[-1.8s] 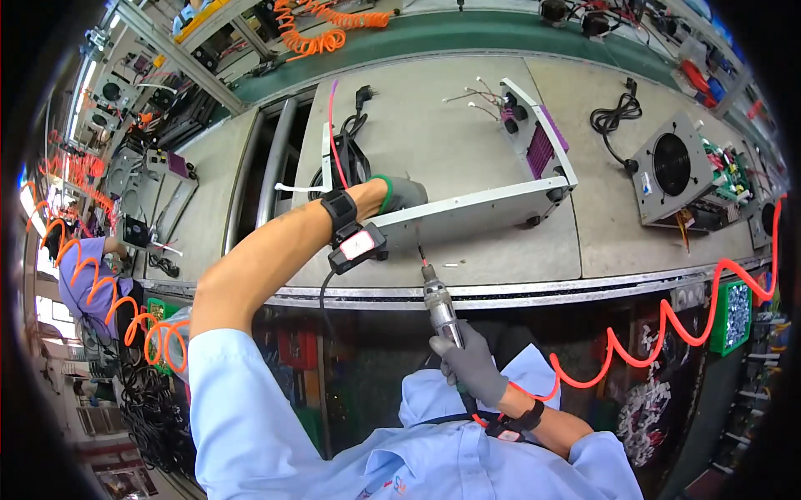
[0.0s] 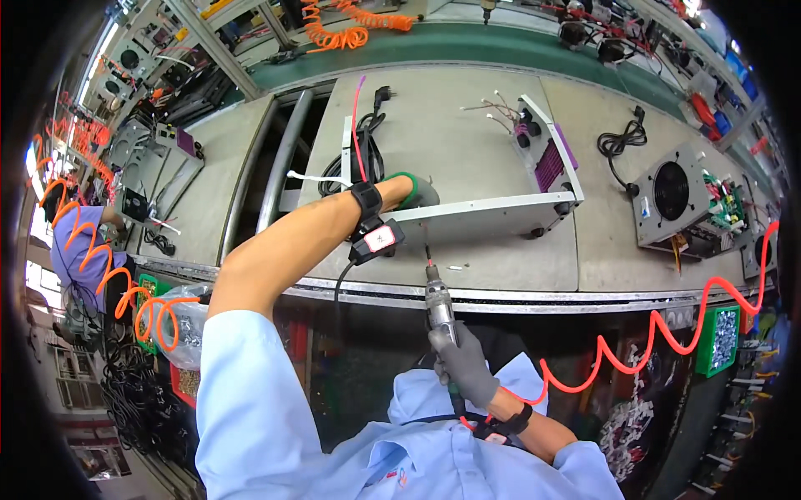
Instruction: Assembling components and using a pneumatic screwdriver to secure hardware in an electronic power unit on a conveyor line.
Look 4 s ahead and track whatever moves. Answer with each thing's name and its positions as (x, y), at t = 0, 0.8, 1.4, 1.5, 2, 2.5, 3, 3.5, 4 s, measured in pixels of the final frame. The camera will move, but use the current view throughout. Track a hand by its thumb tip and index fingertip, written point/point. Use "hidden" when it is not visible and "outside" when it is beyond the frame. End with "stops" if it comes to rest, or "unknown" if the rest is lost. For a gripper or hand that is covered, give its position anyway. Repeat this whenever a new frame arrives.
grey metal chassis with fan and purple panel: (469, 217) (453, 218) (453, 218) (453, 218) (453, 218) (453, 218) (453, 218) (461, 227) (464, 230)
silver pneumatic screwdriver with red hose: (439, 306) (503, 324) (491, 339) (496, 341) (495, 340) (511, 312) (505, 304) stops
left hand: (425, 223)/(421, 224) (463, 269)/(462, 261) (459, 263)/(460, 270) (462, 260)/(463, 271) (464, 267)/(465, 277) (448, 268)/(448, 259) (463, 168)/(467, 168) (475, 217)/(473, 222) (475, 226)/(481, 227)
right hand: (432, 335)/(437, 338) (494, 359)/(499, 349) (486, 375)/(494, 355) (490, 374)/(498, 354) (492, 375)/(498, 358) (505, 343)/(507, 337) (497, 335)/(500, 328) stops

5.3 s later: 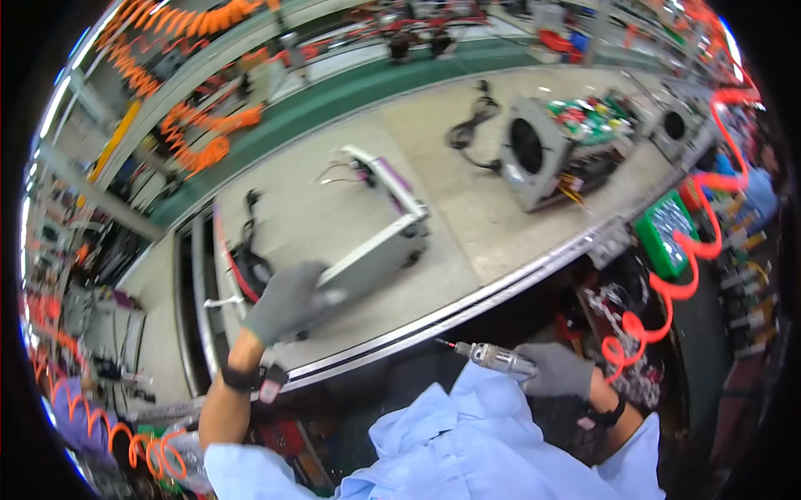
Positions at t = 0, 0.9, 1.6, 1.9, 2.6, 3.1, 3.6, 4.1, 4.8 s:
grey metal chassis with fan and purple panel: (357, 269) (352, 285) (334, 301) (332, 302) (335, 298) (355, 279) stops
silver pneumatic screwdriver with red hose: (498, 359) (609, 251) hidden hidden hidden (605, 281) stops
circuit board with four blue capacitors: hidden hidden outside outside outside (331, 324) (342, 284) (345, 280) (350, 277)
left hand: (337, 292)/(325, 268) (369, 321)/(359, 306) (313, 384)/(297, 379) (289, 461)/(283, 459) outside (335, 343)/(309, 301) (336, 294)/(328, 250) (343, 279)/(329, 249) (341, 268)/(330, 250)
right hand: (522, 383)/(516, 361) (601, 258)/(612, 250) (392, 312)/(384, 300) (338, 330)/(318, 316) (379, 320)/(356, 300) (405, 304)/(399, 284) (402, 308)/(396, 289) (395, 283)/(377, 261) (392, 278)/(371, 262)

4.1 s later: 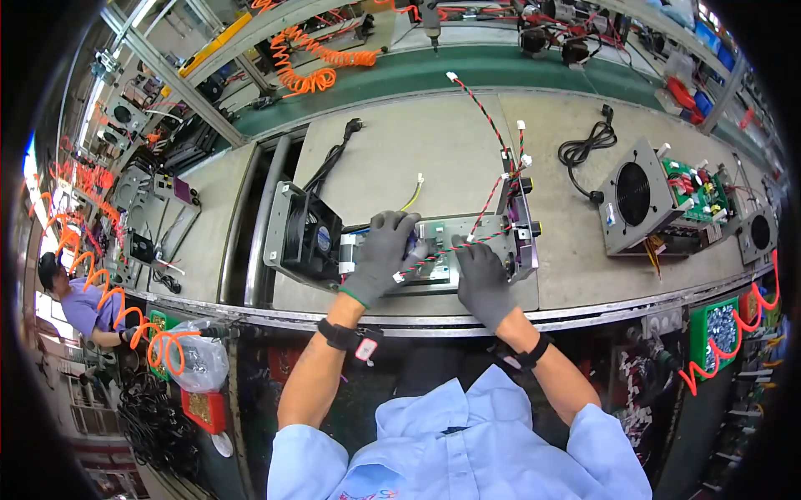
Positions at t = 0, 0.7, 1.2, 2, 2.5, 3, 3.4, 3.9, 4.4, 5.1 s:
pneumatic screwdriver with orange hose: (431, 20) (431, 20) (431, 20) (441, 18) outside (365, 296) (289, 23) (379, 282) (492, 280) (490, 279)
circuit board with four blue capacitors: (421, 250) (427, 249) (404, 249) stops
small round white screw dish: (222, 442) (222, 442) (222, 442) (222, 442) (222, 442) (222, 442) (223, 440) (225, 440) (225, 445) (426, 327)
left hand: (419, 248)/(417, 214) (421, 237)/(417, 216) (406, 305)/(391, 281) (408, 314)/(397, 296) (424, 308)/(415, 284) (293, 366)/(280, 358) (226, 439)/(215, 440) (242, 431)/(217, 440) (228, 449)/(215, 448) (435, 344)/(415, 300)
right hand: (466, 271)/(457, 244) (464, 264)/(451, 241) (473, 312)/(452, 280) (428, 14)/(445, 15) outside (326, 242)/(345, 164) (263, 31)/(280, 23) (370, 264)/(373, 209) (462, 290)/(462, 273) (461, 289)/(459, 270)

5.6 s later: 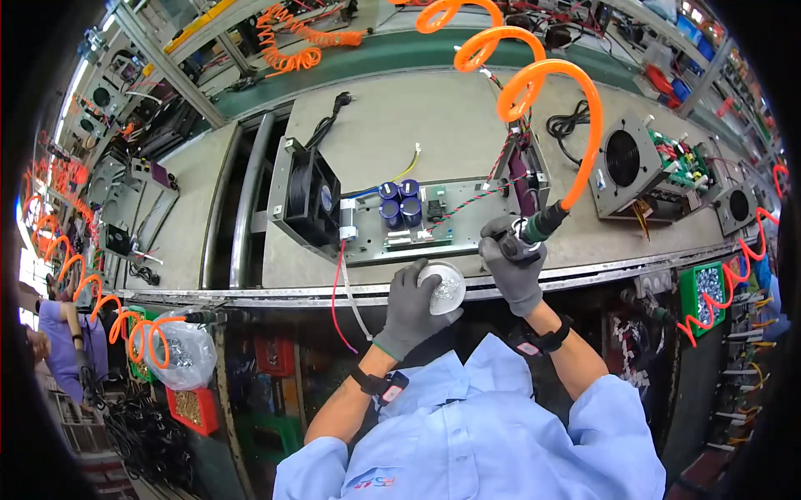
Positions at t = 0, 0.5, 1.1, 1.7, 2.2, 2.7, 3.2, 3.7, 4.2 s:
pneumatic screwdriver with orange hose: (523, 237) (502, 229) (471, 227) (510, 183) (484, 187) (488, 210) (460, 224) (401, 189) (386, 183)
right hand: (485, 244)/(491, 241) (456, 242)/(459, 230) (430, 239)/(433, 228) (462, 193)/(466, 184) (443, 199)/(446, 195) (437, 222)/(444, 211) (421, 233)/(431, 239) (366, 212)/(364, 196) (360, 209)/(363, 197)

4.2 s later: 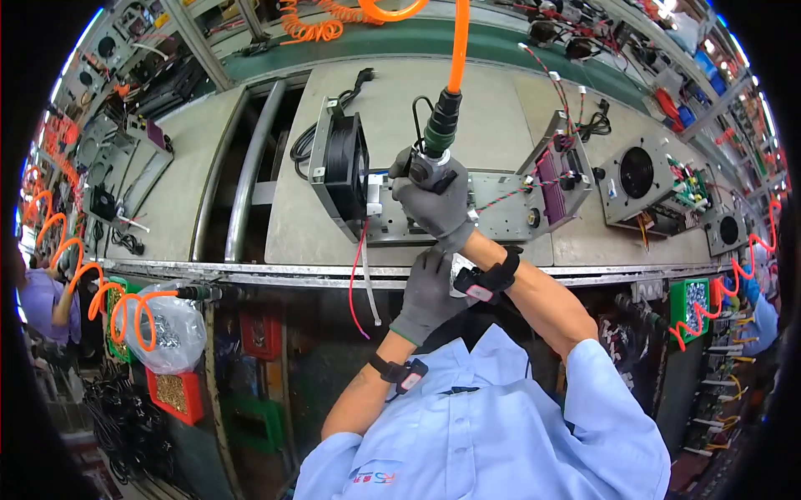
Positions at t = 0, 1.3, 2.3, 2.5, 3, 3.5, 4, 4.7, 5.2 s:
pneumatic screwdriver with orange hose: (429, 162) (534, 160) (520, 134) (521, 194) (492, 199) (422, 93) (419, 104) (443, 3) outside
left hand: (473, 291)/(455, 253) (473, 295)/(453, 255) (476, 291)/(450, 250) (477, 292)/(449, 252) (474, 292)/(448, 252) (479, 294)/(455, 254) (480, 296)/(457, 254) (469, 304)/(454, 260) (474, 320)/(463, 271)
right hand: (398, 185)/(403, 174) (489, 166)/(492, 159) (479, 136)/(484, 130) (468, 203)/(471, 195) (452, 212)/(452, 206) (401, 103)/(405, 95) (398, 123)/(402, 117) outside outside

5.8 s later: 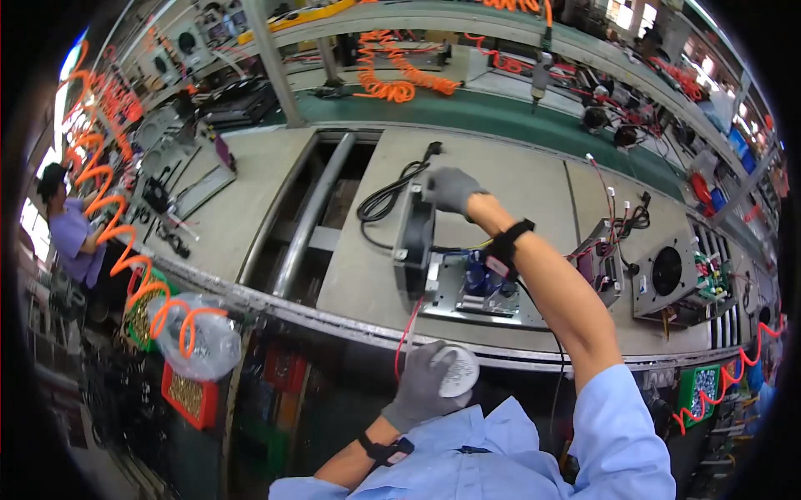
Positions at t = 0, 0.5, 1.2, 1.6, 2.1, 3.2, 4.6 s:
small round white screw dish: (456, 371) (230, 436) (202, 443) stops
yellow wire with white connector: hidden hidden (485, 243) (492, 262) (492, 276) (483, 274) (494, 279)
left hand: (464, 388)/(455, 353) (246, 429)/(218, 431) (221, 418)/(200, 419) (467, 337)/(468, 322) (472, 268)/(482, 278) (491, 331)/(488, 339) (492, 288)/(492, 298)
right hand: (427, 192)/(434, 193) (488, 237)/(487, 240) (497, 238)/(496, 235) (512, 259)/(511, 259) (497, 280)/(497, 291) (489, 243)/(498, 239) (501, 319)/(493, 335)

